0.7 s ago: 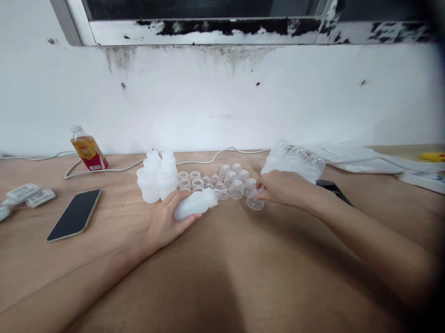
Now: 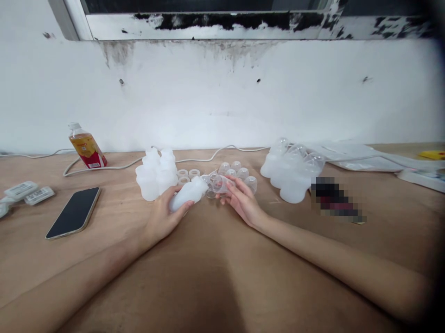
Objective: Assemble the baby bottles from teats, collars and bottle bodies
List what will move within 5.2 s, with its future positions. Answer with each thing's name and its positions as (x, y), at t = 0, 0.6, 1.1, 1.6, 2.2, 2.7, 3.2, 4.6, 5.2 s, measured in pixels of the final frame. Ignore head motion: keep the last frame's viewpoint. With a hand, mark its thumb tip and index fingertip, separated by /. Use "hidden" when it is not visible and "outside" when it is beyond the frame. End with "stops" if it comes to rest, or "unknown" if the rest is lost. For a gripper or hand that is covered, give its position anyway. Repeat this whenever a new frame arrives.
frosted baby bottle body: (187, 195) (190, 197) (192, 204) (193, 212) (200, 222) (312, 204) (318, 200) stops
clear collar with teat: (204, 183) (209, 188) (213, 195) (214, 199) (222, 200) (325, 184) (331, 181) (335, 183) (335, 183)
clear dome bottle cap: (220, 185) (223, 188) (223, 193) (223, 197) (231, 196) (331, 177) (336, 171) (344, 175) (344, 175)
left hand: (191, 201)/(187, 190) (195, 204)/(191, 193) (197, 212)/(195, 197) (200, 210)/(198, 210) (201, 208)/(208, 214) (202, 215)/(200, 202) (203, 215)/(201, 204) unknown
right hand: (227, 184)/(223, 179) (225, 186)/(223, 179) (218, 201)/(215, 187) (218, 205)/(216, 191) (229, 211)/(219, 192) (321, 189)/(324, 186) (318, 178)/(331, 173) unknown

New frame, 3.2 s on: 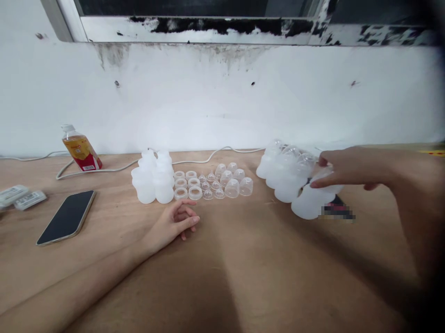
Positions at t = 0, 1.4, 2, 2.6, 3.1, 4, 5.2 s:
translucent collar ring: (195, 192) (195, 192) (195, 192) (196, 207) (195, 209) (190, 198) (195, 202)
clear silicone teat: (207, 193) (207, 193) (207, 193) (209, 200) (207, 207) (209, 189) (198, 199)

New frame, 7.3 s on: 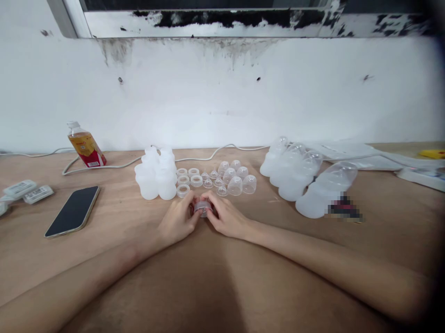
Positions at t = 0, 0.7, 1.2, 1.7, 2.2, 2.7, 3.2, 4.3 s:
translucent collar ring: (202, 208) (201, 209) (201, 207) (200, 208) (204, 204) (203, 208) (204, 208) (210, 189)
clear silicone teat: (202, 205) (201, 206) (201, 204) (200, 205) (204, 202) (203, 205) (204, 205) (211, 190)
frosted baby bottle body: (166, 183) (166, 183) (166, 183) (166, 183) (166, 183) (166, 183) (166, 183) (190, 197)
left hand: (199, 210)/(200, 207) (196, 213)/(200, 208) (200, 210)/(202, 200) (196, 211)/(201, 202) (198, 205)/(200, 200) (199, 207)/(200, 205) (199, 207)/(199, 205) (197, 191)/(190, 177)
right hand: (208, 210)/(201, 205) (208, 215)/(198, 204) (207, 211)/(199, 202) (208, 212)/(201, 202) (210, 205)/(205, 198) (206, 204)/(205, 203) (206, 205)/(200, 203) (216, 183)/(215, 183)

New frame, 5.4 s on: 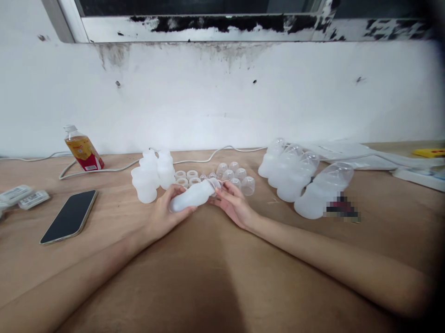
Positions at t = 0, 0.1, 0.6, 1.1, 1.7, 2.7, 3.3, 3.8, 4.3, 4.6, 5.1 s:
translucent collar ring: (213, 187) (213, 187) (211, 195) (213, 196) (214, 198) (212, 198) (214, 200) (213, 198) (218, 207) (223, 213) (226, 221)
clear silicone teat: (217, 185) (217, 185) (219, 194) (220, 194) (221, 196) (221, 195) (222, 198) (221, 197) hidden hidden hidden
frosted baby bottle body: (191, 197) (191, 196) (189, 205) (190, 202) (192, 202) (191, 202) (192, 203) (191, 201) (198, 210) (204, 214) (205, 219)
left hand: (194, 207)/(188, 191) (193, 205)/(189, 195) (189, 199)/(190, 203) (193, 206)/(191, 198) (194, 210)/(191, 194) (194, 208)/(192, 195) (195, 212)/(193, 196) (193, 208)/(190, 195) (197, 220)/(201, 204) (193, 221)/(203, 216) (195, 225)/(201, 228)
right hand: (217, 190)/(216, 186) (216, 190)/(216, 186) (214, 206)/(215, 190) (212, 199)/(211, 190) (210, 195)/(213, 195) (211, 200)/(209, 192) (211, 199)/(212, 198) (210, 205)/(204, 189) (210, 190)/(213, 203) (213, 198)/(213, 206) (212, 211)/(216, 221)

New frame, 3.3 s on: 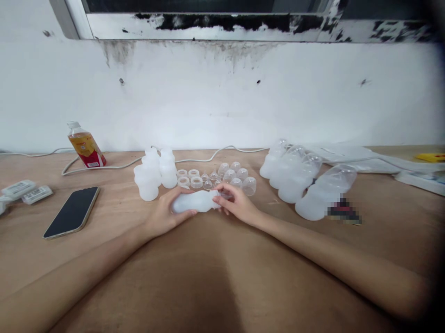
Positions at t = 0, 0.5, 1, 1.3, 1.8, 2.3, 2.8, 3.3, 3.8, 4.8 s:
translucent collar ring: (216, 199) (215, 197) (220, 206) (224, 212) (228, 220) (222, 204) (199, 178) (192, 174) (189, 171) (212, 193)
clear silicone teat: (223, 197) (222, 196) hidden hidden hidden (230, 202) (204, 172) (197, 165) (193, 163) (220, 187)
frosted baby bottle body: (194, 202) (193, 200) (200, 208) (205, 213) (206, 218) (200, 207) (185, 192) (182, 193) (180, 190) (193, 205)
clear dome bottle cap: (249, 185) (249, 185) (249, 185) (249, 185) (249, 185) (251, 189) (253, 193) (205, 200) (211, 183) (221, 187)
left hand: (196, 211)/(194, 195) (195, 207)/(192, 194) (198, 218)/(203, 203) (195, 219)/(205, 214) (197, 223)/(202, 226) (196, 216)/(193, 203) (189, 199)/(181, 188) (185, 194)/(179, 186) (181, 191)/(177, 185) (195, 210)/(193, 201)
right hand: (213, 198)/(213, 197) (211, 204)/(206, 188) (212, 190)/(214, 202) (214, 197)/(214, 206) (213, 210)/(217, 220) (227, 178)/(228, 186) (255, 191)/(249, 178) (217, 200)/(207, 192) (222, 184)/(221, 185) (218, 191)/(215, 177)

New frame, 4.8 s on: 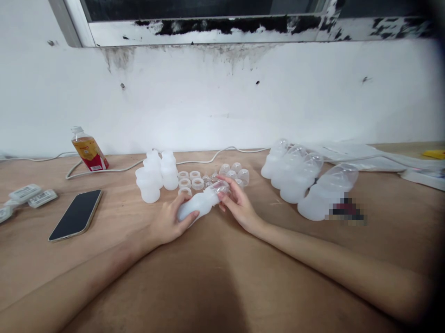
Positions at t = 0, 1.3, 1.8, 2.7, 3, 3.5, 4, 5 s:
translucent collar ring: (213, 194) hidden hidden (265, 158) stops
frosted baby bottle body: (195, 206) (262, 170) stops
clear dome bottle cap: (221, 189) (270, 148) (268, 151) stops
translucent collar ring: (185, 191) (185, 191) (185, 191) (185, 191) (185, 191) (185, 191) (185, 191) (194, 212)
left hand: (197, 212)/(194, 203) (205, 211)/(208, 207) (205, 212)/(210, 209) (204, 236)/(213, 208) (204, 235)/(213, 208) (205, 235)/(214, 209) (194, 216)/(192, 219) (198, 218)/(204, 202)
right hand: (219, 193)/(216, 179) (261, 151)/(268, 139) (260, 153)/(262, 143) (207, 227)/(198, 206) unknown

